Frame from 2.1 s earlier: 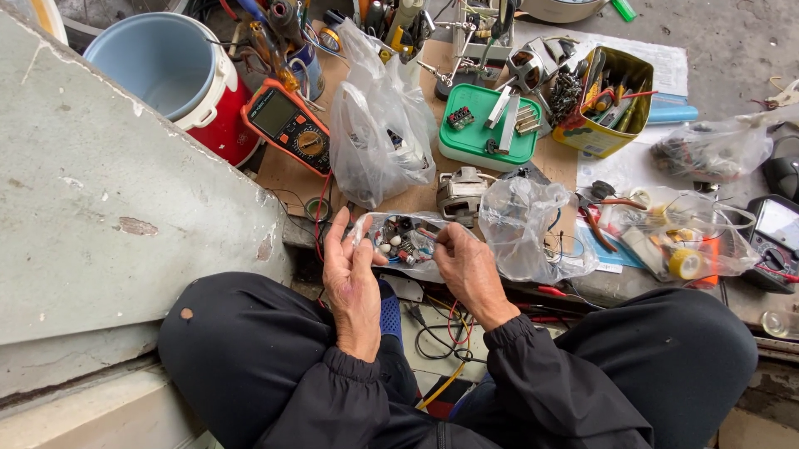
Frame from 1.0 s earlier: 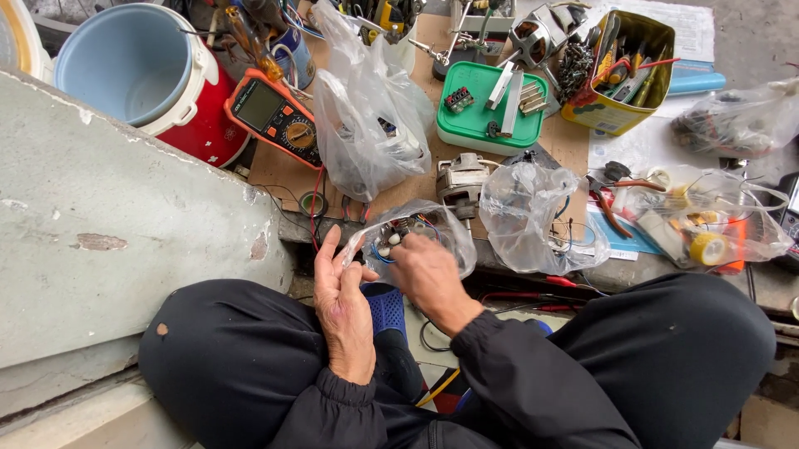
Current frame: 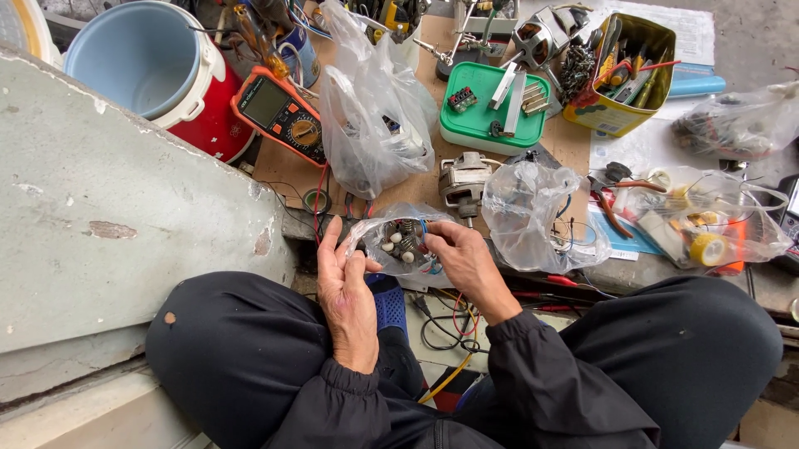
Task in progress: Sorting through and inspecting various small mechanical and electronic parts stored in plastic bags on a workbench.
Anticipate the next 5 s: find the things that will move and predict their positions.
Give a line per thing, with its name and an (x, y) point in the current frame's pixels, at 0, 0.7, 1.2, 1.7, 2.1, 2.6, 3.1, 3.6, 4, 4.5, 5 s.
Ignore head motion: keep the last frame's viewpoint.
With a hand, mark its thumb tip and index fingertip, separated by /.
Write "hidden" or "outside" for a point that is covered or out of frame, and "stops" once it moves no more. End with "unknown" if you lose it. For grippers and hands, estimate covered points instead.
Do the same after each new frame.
clear plastic bag of knobs and small electronic parts: (402, 242) (401, 244) (403, 243) (406, 244) (406, 244) (406, 242) (406, 243) (408, 243) (418, 245) (412, 242) (410, 244)
small white-knobbed component with blue wire: (426, 237) (441, 255) (441, 255) (436, 252) (442, 256) (442, 256) (437, 258) (432, 260) hidden hidden hidden
left hand: (358, 259)/(339, 220) (361, 256)/(339, 215) (362, 256)/(341, 214) (365, 257)/(343, 214) (364, 258)/(345, 217) (364, 258)/(344, 216) (364, 257)/(346, 217) (365, 258)/(347, 217) (375, 280)/(363, 233) (358, 282)/(338, 236) (355, 280)/(339, 235)
right hand: (427, 238)/(417, 234) (443, 240)/(427, 238) (445, 241)/(434, 243) (441, 240)/(434, 244) (442, 241)/(433, 241) (442, 240)/(430, 231) (440, 247)/(428, 236) (434, 255)/(425, 250) (444, 242)/(453, 258) (397, 260)/(405, 249) (422, 253)/(425, 250)

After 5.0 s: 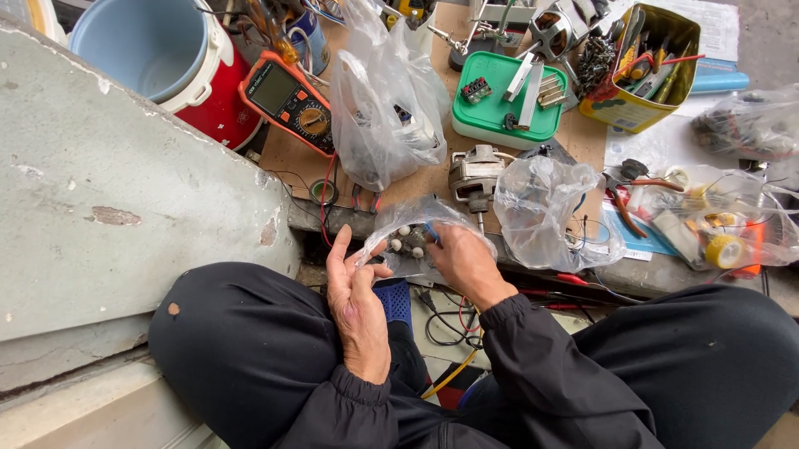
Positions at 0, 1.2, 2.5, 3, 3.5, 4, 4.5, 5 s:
clear plastic bag of knobs and small electronic parts: (422, 239) (430, 229) (435, 229) (433, 230) (442, 230) (451, 228) (448, 230) (490, 211)
left hand: (366, 275)/(349, 229) (381, 247)/(359, 212) (391, 234)/(374, 202) (387, 232)/(372, 199) (394, 227)/(380, 194) (391, 224)/(383, 191) (369, 229)/(356, 196) (480, 227)/(473, 203)
right hand: (432, 249)/(434, 246) (450, 199)/(454, 211) (461, 210)/(463, 210) (449, 226)/(437, 211) (465, 223)/(469, 219) (479, 188)/(487, 192) (532, 176)/(541, 181) (485, 207)/(465, 225)

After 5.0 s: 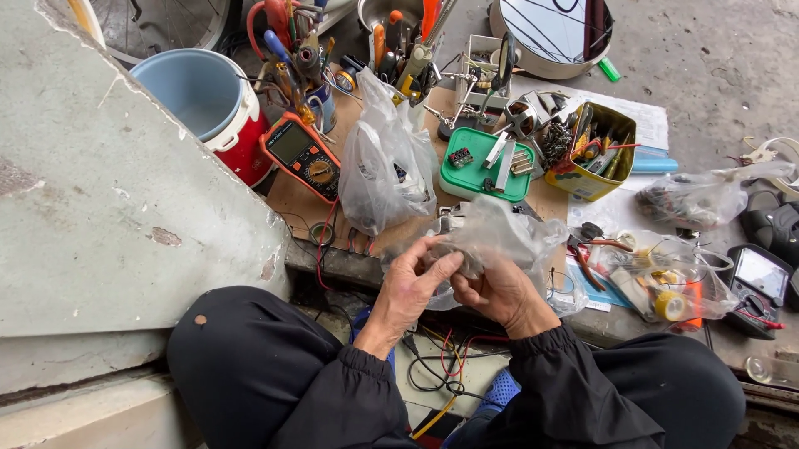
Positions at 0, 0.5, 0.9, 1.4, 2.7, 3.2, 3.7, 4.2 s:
clear plastic bag of knobs and small electronic parts: (468, 249) (457, 250) (454, 258) (455, 253) (436, 268) (431, 264) (432, 265) (441, 265)
left hand: (460, 262)/(454, 241) (452, 261)/(444, 241) (448, 255)/(448, 260) (437, 254)/(436, 249) (385, 242)/(383, 212) (386, 247)/(387, 219) (382, 248)/(381, 220) (384, 250)/(381, 224)
right hand: (464, 247)/(446, 262) (472, 236)/(473, 239) (474, 236)/(474, 238) (464, 241)/(466, 238) (463, 281)/(466, 268) (451, 265)/(445, 254) (448, 267)/(442, 254) (408, 287)/(404, 261)

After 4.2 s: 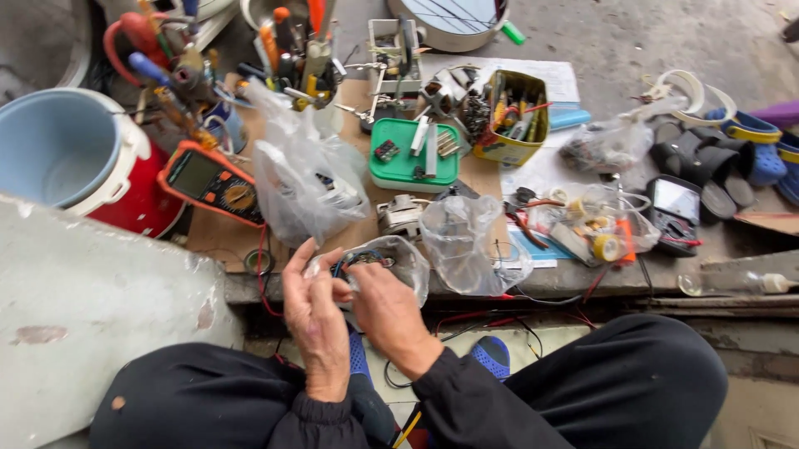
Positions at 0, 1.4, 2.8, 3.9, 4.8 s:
clear plastic bag of knobs and small electronic parts: (390, 266) (582, 135) (536, 156) stops
clear plastic bag of tangled wires: (468, 244) (468, 244) (536, 234) (509, 247) (492, 245)
left hand: (320, 272)/(312, 242) (558, 80)/(565, 54) (491, 222)/(477, 229) (475, 220)/(463, 229) (462, 224)/(462, 239)
right hand: (360, 298)/(349, 272) (587, 147)/(599, 133) (589, 214)/(591, 198) (514, 219)/(502, 219) (477, 245)/(481, 242)

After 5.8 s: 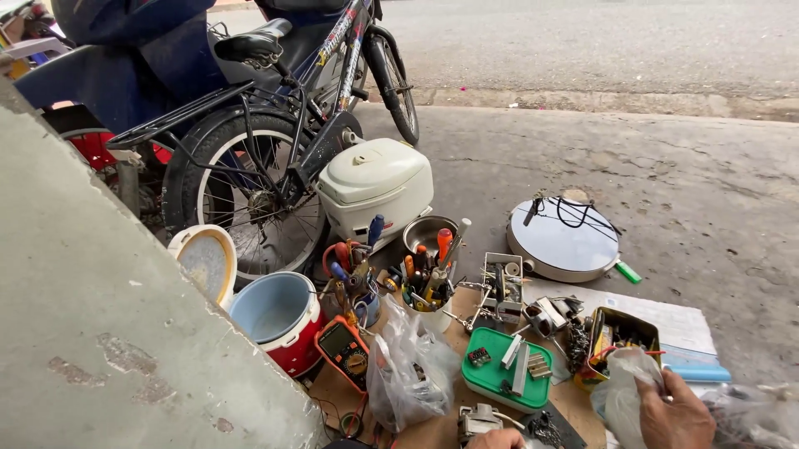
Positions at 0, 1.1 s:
clear plastic bag of knobs and small electronic parts: (627, 393) (537, 374)
right hand: (642, 380)/(651, 374) (571, 362)/(562, 347)

